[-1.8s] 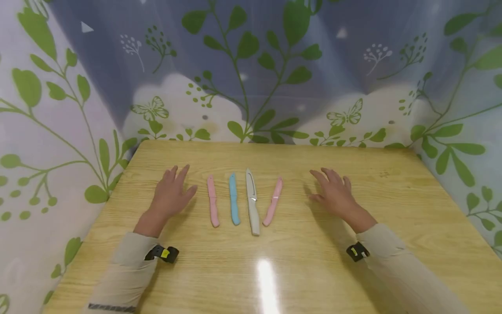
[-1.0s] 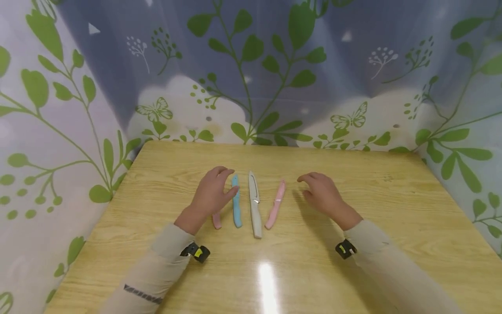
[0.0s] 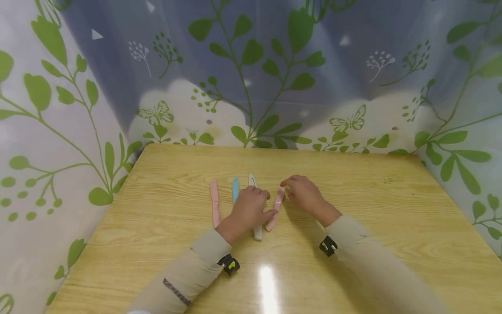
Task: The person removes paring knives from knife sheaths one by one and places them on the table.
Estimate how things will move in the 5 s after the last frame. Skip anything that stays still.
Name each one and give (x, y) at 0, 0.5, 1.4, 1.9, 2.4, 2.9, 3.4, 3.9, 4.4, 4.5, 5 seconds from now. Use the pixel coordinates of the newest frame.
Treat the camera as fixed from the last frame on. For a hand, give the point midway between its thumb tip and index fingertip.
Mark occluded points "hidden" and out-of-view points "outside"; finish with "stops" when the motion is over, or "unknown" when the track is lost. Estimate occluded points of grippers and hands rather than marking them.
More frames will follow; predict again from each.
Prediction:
pink paring knife with white blade: (275, 212) (275, 214) (275, 212) (275, 210) (272, 207) (274, 202) (274, 205) (273, 210) (273, 209) (273, 207) (276, 202)
pink knife sheath: (280, 196) (278, 201) (279, 201) (283, 201) (282, 199) (283, 193) (284, 191) (280, 193) (277, 186) (274, 182) (260, 180)
left hand: (271, 203) (272, 216) (271, 217) (270, 213) (270, 207) (272, 201) (275, 200) (277, 197) (275, 196) (274, 195) (271, 190)

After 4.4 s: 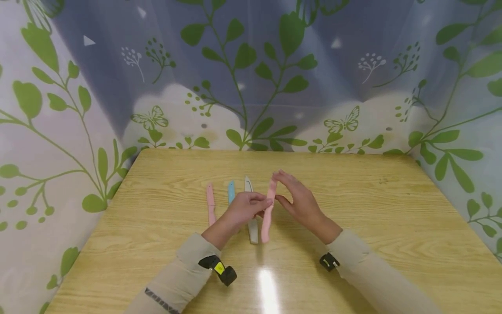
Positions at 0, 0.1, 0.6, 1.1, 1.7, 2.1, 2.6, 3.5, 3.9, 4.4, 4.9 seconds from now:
pink paring knife with white blade: (269, 212) (268, 210) (272, 205) (267, 197) (267, 192) (267, 191) (268, 191) (269, 192) stops
pink knife sheath: (272, 188) (269, 184) (255, 182) (247, 181) (242, 184) (242, 188) (245, 191) stops
left hand: (270, 198) (270, 198) (267, 193) (260, 187) (256, 184) (249, 185) (249, 187) (250, 190) (248, 190) stops
right hand: (275, 185) (276, 182) (276, 188) (271, 198) (276, 194) (279, 192) (281, 191) stops

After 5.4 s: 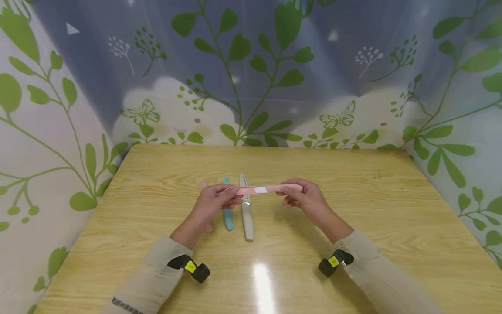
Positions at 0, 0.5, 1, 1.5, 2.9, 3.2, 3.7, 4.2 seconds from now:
pink paring knife with white blade: (270, 188) (271, 191) (275, 191) (285, 187) (298, 184) (298, 188) (295, 200) (295, 210)
pink knife sheath: (240, 191) (238, 191) (237, 191) (235, 190) (264, 198) (271, 198) (278, 206) (279, 210)
left hand: (239, 187) (238, 187) (236, 187) (232, 186) (264, 192) (271, 189) (276, 201) (275, 205)
right hand: (280, 184) (284, 185) (286, 185) (292, 182) (294, 185) (294, 189) (294, 200) (293, 205)

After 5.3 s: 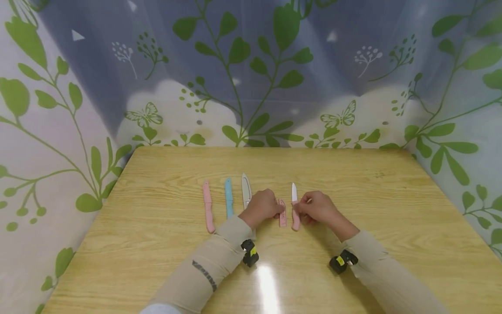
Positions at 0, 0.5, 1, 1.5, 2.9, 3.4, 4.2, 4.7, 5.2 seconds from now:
cream-handled steel knife: (253, 233) (253, 233) (253, 233) (253, 233) (248, 208) (251, 199) (258, 193) (262, 188) (261, 185)
cream knife sheath: (246, 189) (246, 189) (246, 189) (246, 189) (246, 189) (248, 176) (242, 168) (238, 176) (234, 181)
left hand: (278, 209) (267, 191) (247, 184) (244, 189) (246, 195) (250, 181) (254, 175) (250, 178) (243, 180)
right hand: (295, 204) (292, 199) (277, 198) (256, 211) (252, 224) (255, 216) (266, 211) (277, 201) (281, 189)

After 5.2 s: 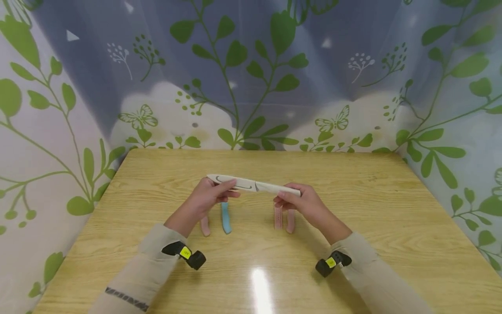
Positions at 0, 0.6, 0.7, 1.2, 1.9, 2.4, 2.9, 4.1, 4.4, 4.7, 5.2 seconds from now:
cream-handled steel knife: (258, 187) (260, 186) (260, 186) (261, 188) (261, 190) (260, 190) (285, 183) (301, 169) (289, 178) (278, 185) (268, 197)
cream knife sheath: (233, 182) (235, 187) (236, 187) (237, 190) (236, 191) (235, 191) (214, 187) (235, 196) (238, 198) (245, 202) (251, 209)
left hand: (239, 182) (234, 187) (233, 186) (233, 189) (232, 190) (231, 190) (212, 185) (233, 189) (238, 191) (244, 194) (250, 201)
right hand: (276, 192) (281, 184) (281, 184) (281, 186) (282, 187) (282, 187) (303, 182) (288, 181) (279, 189) (274, 196) (268, 205)

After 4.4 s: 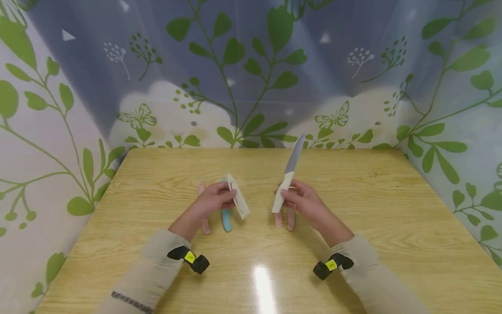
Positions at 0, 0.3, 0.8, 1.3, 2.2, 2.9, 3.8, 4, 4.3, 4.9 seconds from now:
cream-handled steel knife: (289, 175) (278, 183) (268, 195) (265, 204) (263, 212) stops
cream knife sheath: (238, 196) (245, 200) (251, 207) (251, 214) stops
left hand: (237, 190) (243, 192) (250, 199) (251, 205) (249, 206) (250, 206) (250, 200) (251, 199) (249, 196) (229, 187)
right hand: (279, 187) (273, 194) (268, 203) (265, 212) (264, 214) (265, 212) (266, 213) (266, 213) (266, 212) (251, 209)

